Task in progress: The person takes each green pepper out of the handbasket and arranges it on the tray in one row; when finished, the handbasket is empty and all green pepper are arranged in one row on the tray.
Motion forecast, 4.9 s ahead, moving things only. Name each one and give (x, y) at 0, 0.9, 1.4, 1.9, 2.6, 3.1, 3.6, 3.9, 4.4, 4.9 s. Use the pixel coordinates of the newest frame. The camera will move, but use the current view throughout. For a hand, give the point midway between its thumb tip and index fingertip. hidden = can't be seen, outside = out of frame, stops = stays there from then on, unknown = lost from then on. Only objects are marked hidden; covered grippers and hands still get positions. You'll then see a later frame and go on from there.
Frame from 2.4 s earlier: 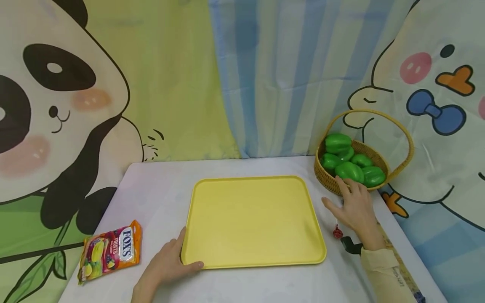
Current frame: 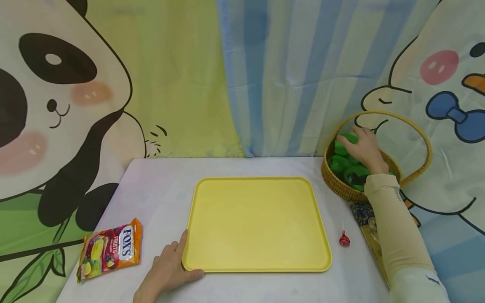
green bell pepper: (346, 144) (345, 145) (345, 145) (345, 144) (347, 144) (349, 144) (346, 147) (342, 150) (327, 157) (308, 169)
right hand: (345, 130) (344, 131) (342, 138) (341, 140) (343, 140) (344, 140) (342, 144) (338, 147) (323, 153) (306, 167)

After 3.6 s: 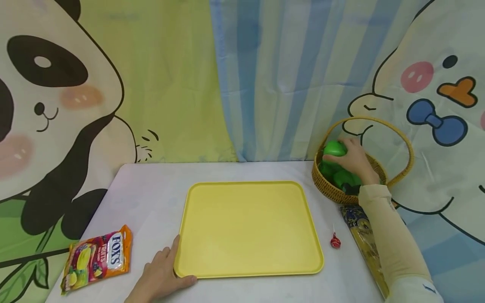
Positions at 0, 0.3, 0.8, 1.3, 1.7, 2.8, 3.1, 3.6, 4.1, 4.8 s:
green bell pepper: (335, 151) (332, 153) (318, 159) (300, 172) (287, 182) (257, 200) (251, 203) (239, 205) (220, 209) (203, 210)
right hand: (331, 148) (328, 150) (315, 156) (298, 170) (286, 181) (257, 201) (251, 204) (238, 206) (218, 211) (201, 211)

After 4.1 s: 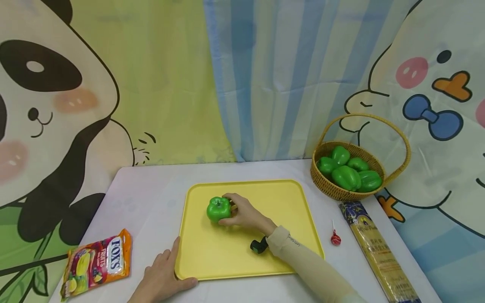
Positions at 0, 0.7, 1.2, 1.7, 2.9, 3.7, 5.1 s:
green bell pepper: (219, 210) (202, 211) (188, 216) stops
right hand: (218, 212) (201, 213) (186, 218) (185, 219) (199, 210) (233, 200) (304, 177)

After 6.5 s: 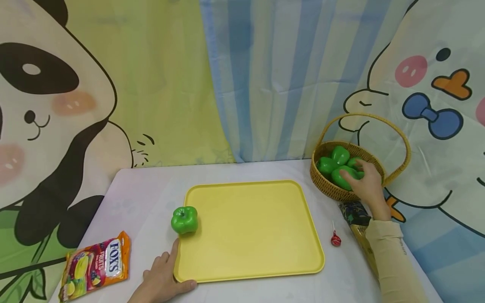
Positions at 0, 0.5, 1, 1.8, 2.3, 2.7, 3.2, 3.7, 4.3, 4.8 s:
green bell pepper: (345, 177) (345, 177) (343, 176) (344, 175) (343, 175) (344, 175) (345, 172) (344, 169) (343, 166) (337, 165)

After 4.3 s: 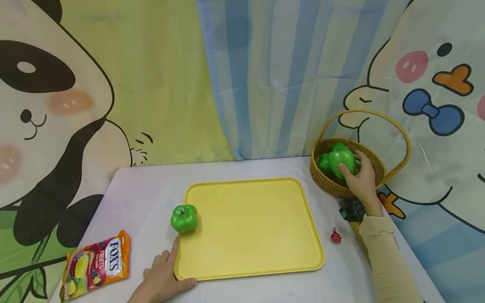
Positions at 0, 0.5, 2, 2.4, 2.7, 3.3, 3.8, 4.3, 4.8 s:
green bell pepper: (343, 163) (337, 162) (321, 165) (307, 174) (297, 179) (282, 190) (272, 199) (260, 202) (244, 207)
right hand: (348, 156) (346, 155) (323, 165) (309, 174) (296, 180) (280, 191) (270, 199) (260, 203) (243, 207)

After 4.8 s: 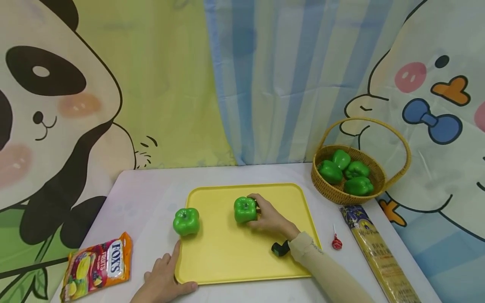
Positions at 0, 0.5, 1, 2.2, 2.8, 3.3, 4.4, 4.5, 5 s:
green bell pepper: (246, 210) (227, 212) (218, 213) (211, 216) stops
right hand: (244, 211) (226, 213) (216, 215) (210, 217) (227, 206) (263, 184) (314, 157) (317, 156) (325, 154)

